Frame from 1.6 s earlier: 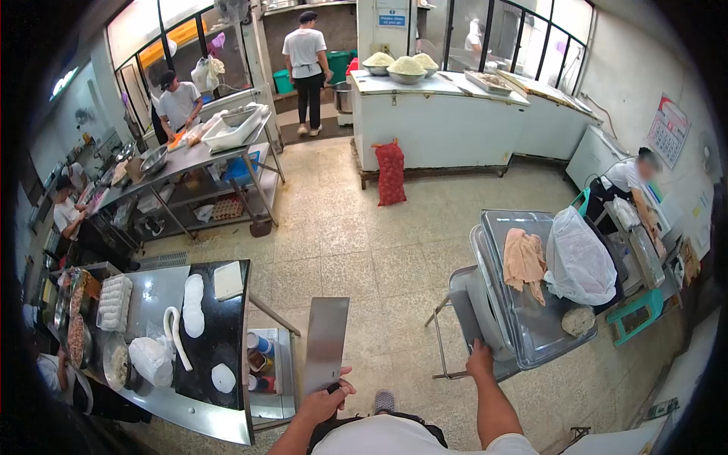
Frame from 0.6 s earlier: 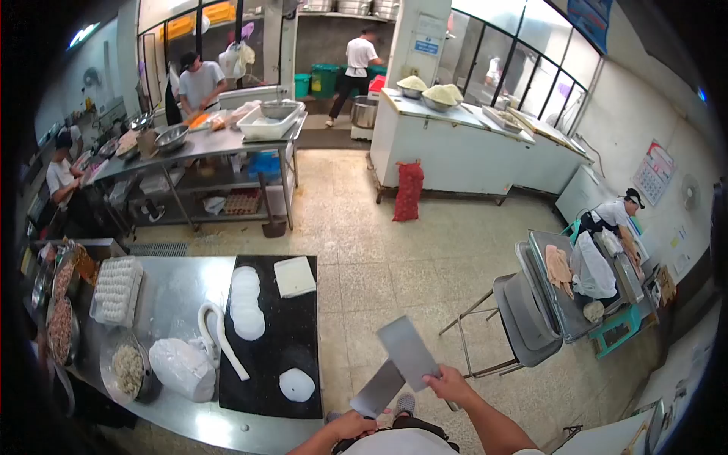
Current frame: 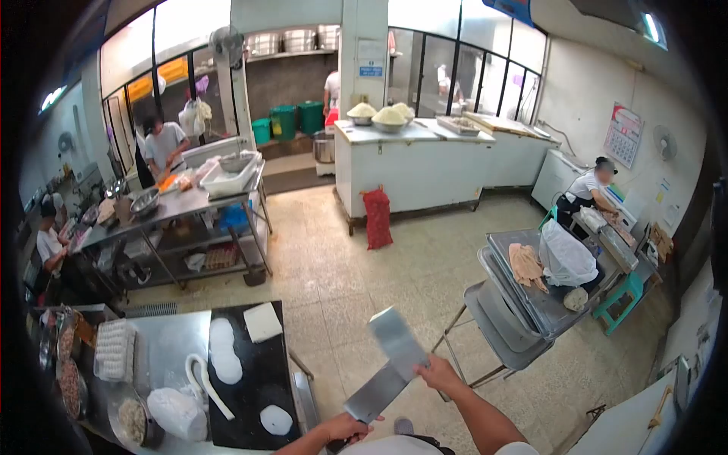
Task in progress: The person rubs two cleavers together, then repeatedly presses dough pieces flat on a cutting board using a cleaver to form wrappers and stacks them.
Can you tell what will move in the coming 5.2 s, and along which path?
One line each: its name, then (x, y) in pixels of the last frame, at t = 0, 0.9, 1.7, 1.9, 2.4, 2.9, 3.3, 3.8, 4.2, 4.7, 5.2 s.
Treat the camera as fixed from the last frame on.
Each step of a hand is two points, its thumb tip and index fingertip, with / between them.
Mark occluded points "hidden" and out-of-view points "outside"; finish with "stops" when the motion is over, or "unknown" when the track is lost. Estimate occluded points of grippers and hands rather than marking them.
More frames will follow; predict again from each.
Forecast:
black-handled cleaver: (377, 394) (412, 382) (401, 401) (401, 399) (385, 381) (380, 398) (379, 395) (373, 399) (367, 390) (372, 395) (386, 368)
steel-handled cleaver: (399, 344) (435, 334) (423, 355) (423, 353) (429, 351) (409, 367) (411, 350) (392, 354) (401, 359) (392, 384) (482, 322)
left hand: (371, 427)/(381, 417) (410, 413)/(417, 406) (398, 430)/(398, 433) (398, 431)/(406, 421) (352, 400)/(349, 389) (352, 415)/(347, 403) (348, 414)/(344, 404) (344, 417)/(339, 406) (340, 412)/(334, 403) (349, 410)/(344, 400) (375, 397)/(370, 382)
right hand: (413, 366)/(418, 363) (446, 354)/(448, 355) (429, 375)/(435, 377) (429, 370)/(435, 373) (433, 377)/(437, 373) (426, 384)/(431, 376) (419, 379)/(426, 373) (410, 373)/(419, 366) (414, 383)/(423, 379) (412, 406)/(418, 400) (489, 344)/(494, 335)

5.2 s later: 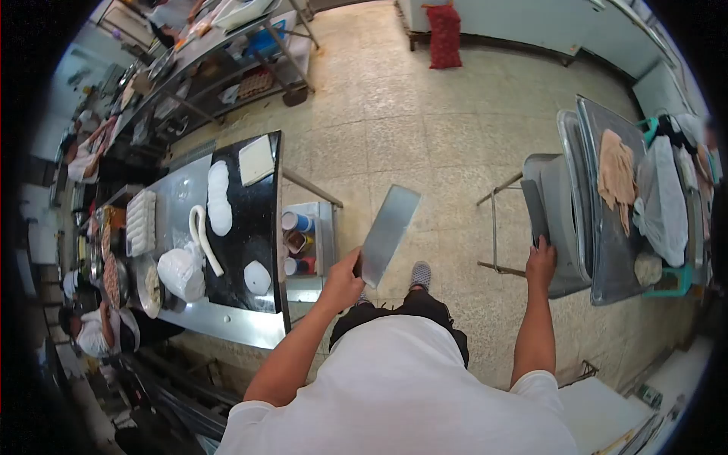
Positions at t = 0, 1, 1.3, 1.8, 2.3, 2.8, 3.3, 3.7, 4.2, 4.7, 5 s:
black-handled cleaver: (387, 235) (442, 204) (470, 230) (417, 214) (299, 143) (256, 172) (271, 184) (285, 284) (282, 276) (282, 266) (299, 293)
left hand: (362, 271)/(362, 249) (436, 224)/(419, 235) (378, 146)/(378, 153) (422, 236)/(422, 236) (329, 301)/(334, 298) (300, 329)/(306, 316) (266, 279)/(271, 277) (283, 268)/(280, 241) (282, 272)/(285, 245) (279, 259)/(279, 232) (292, 286)/(295, 258)
right hand: (533, 243)/(542, 234) (481, 263)/(486, 250) (511, 280)/(518, 269) (438, 262)/(444, 258) (332, 182)/(336, 184) (273, 185)/(279, 193) (284, 196)/(293, 202) (302, 280)/(314, 277) (292, 282)/(304, 264) (296, 276)/(307, 257) (312, 302)/(319, 276)

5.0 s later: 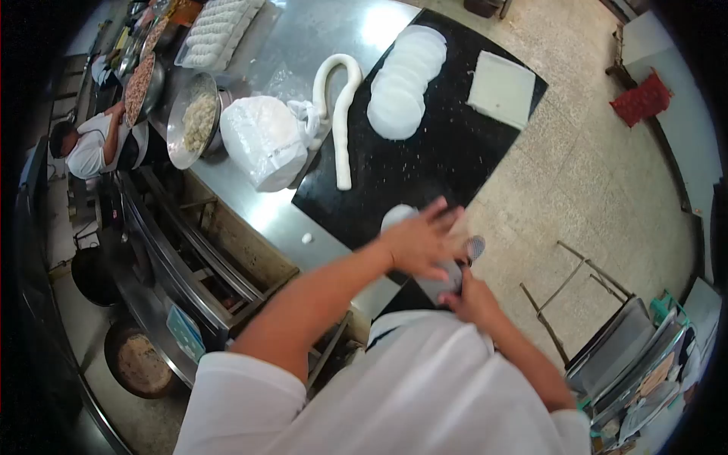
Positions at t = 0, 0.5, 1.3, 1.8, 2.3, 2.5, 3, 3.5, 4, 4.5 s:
black-handled cleaver: (437, 278) (444, 275) (454, 217) (458, 217) (459, 281) (451, 189) (471, 235) (515, 104) (339, 214) (427, 255)
long dough rope: (342, 108) (342, 108) (342, 108) (342, 108) (342, 108) (342, 108) (342, 108) (342, 108) (337, 130) (332, 126)
white dough wrapper piece: (397, 220) (397, 220) (397, 220) (397, 220) (405, 233) (406, 231) (407, 161) (390, 125) stops
left hand: (442, 274)/(466, 244) (450, 268)/(470, 237) (469, 212)/(482, 173) (472, 215)/(494, 176) (417, 224)/(405, 214) (407, 218)/(405, 204) (371, 144)/(362, 129) (348, 181)/(327, 181) (333, 202)/(321, 200) (359, 243)/(349, 243)
right hand: (443, 295)/(462, 265) (448, 292)/(464, 270) (461, 244)/(481, 221) (462, 241)/(484, 222) (468, 318)/(482, 311) (466, 235)/(481, 225) (508, 257)/(514, 241) (520, 137)/(518, 143) (401, 246)/(401, 243) (465, 287)/(471, 280)

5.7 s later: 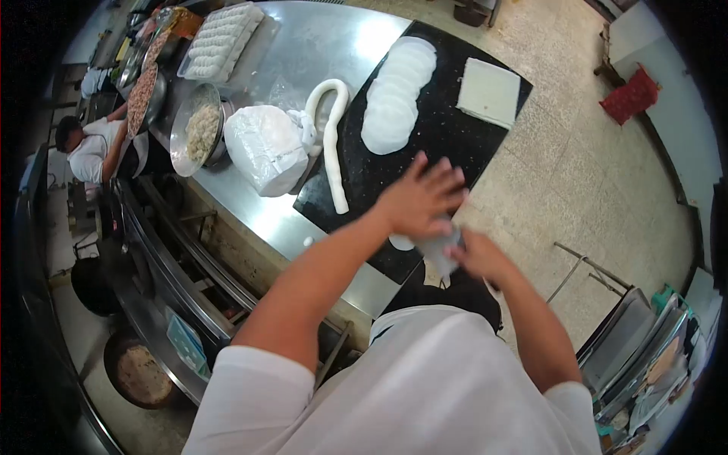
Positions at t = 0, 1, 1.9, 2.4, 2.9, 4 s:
black-handled cleaver: (433, 242) (432, 247) (459, 211) (455, 201) (470, 247) (499, 108)
white dough wrapper piece: (402, 241) (402, 241) (402, 241) (402, 241) (404, 232) (373, 137)
left hand: (447, 219)/(460, 182) (448, 235)/(462, 201) (475, 202)/(483, 164) (467, 191)/(478, 152) (420, 213)/(411, 202) (345, 207)/(328, 209)
right hand: (446, 250)/(454, 233) (444, 268)/(460, 242) (463, 238)/(480, 214) (462, 221)/(480, 198) (480, 286)/(494, 274) (507, 134)/(505, 140)

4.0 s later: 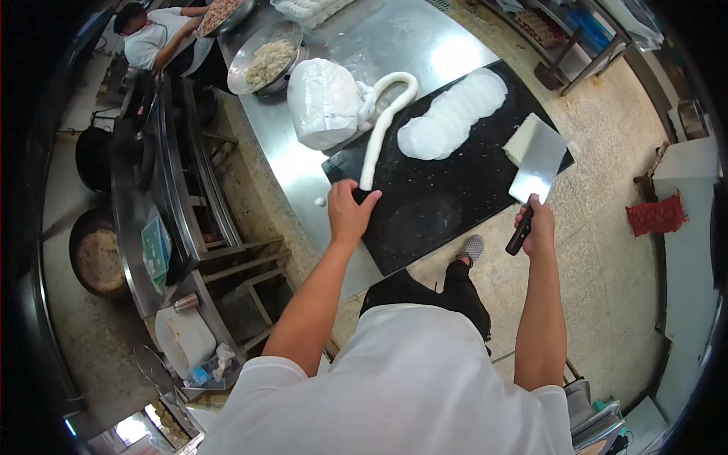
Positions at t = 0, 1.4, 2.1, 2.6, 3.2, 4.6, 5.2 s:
black-handled cleaver: (538, 166) (535, 173) (431, 271) (425, 268) (437, 276) (464, 240) (418, 209)
left hand: (369, 186)/(353, 181) (454, 242)/(469, 210) (438, 272)/(468, 247) (437, 267)/(466, 245) (450, 279)/(476, 259) (485, 215)/(493, 179) (425, 227)/(423, 214)
right hand: (535, 190)/(531, 195) (532, 195)/(526, 203) (434, 288)/(449, 271) (426, 290)/(447, 274) (436, 296)/(463, 277) (451, 273)/(475, 268) (435, 253)/(452, 245)

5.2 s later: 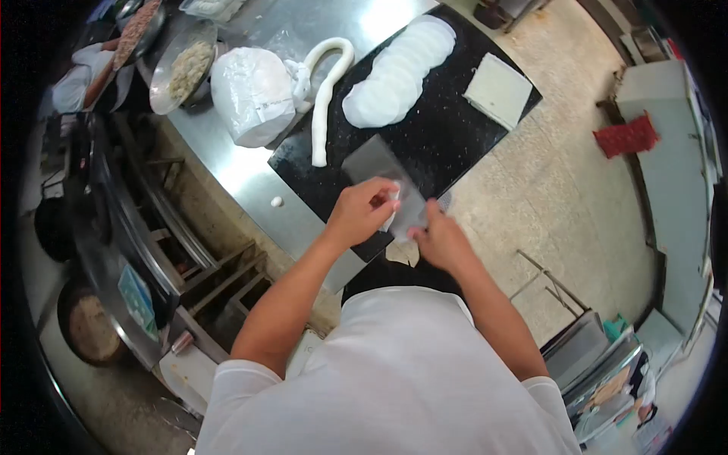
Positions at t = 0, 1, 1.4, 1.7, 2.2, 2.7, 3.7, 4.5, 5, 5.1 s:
black-handled cleaver: (384, 182) (479, 135) (304, 181) (383, 221) (499, 107) (398, 235) (423, 221) (415, 247) (407, 248) (413, 237)
white dough wrapper piece: (391, 207) (367, 114) stops
white dough wrapper piece: hidden hidden (241, 203) hidden hidden hidden (433, 176) stops
left hand: (397, 201)/(392, 188) (319, 157)/(305, 153) (299, 176)/(291, 167) (311, 191)/(310, 187) (433, 208)/(444, 172) (416, 239)/(438, 206) (438, 225)/(463, 198) (433, 232)/(454, 202) (413, 245)/(437, 217) (427, 239)/(451, 210)
right hand: (415, 225)/(430, 212) (481, 171)/(480, 173) (356, 212)/(359, 204) (420, 258)/(426, 250) (503, 135)/(496, 146) (410, 249)/(419, 239) (425, 247)/(449, 229) (417, 267)/(436, 246) (410, 267)/(427, 242) (416, 257)/(437, 237)

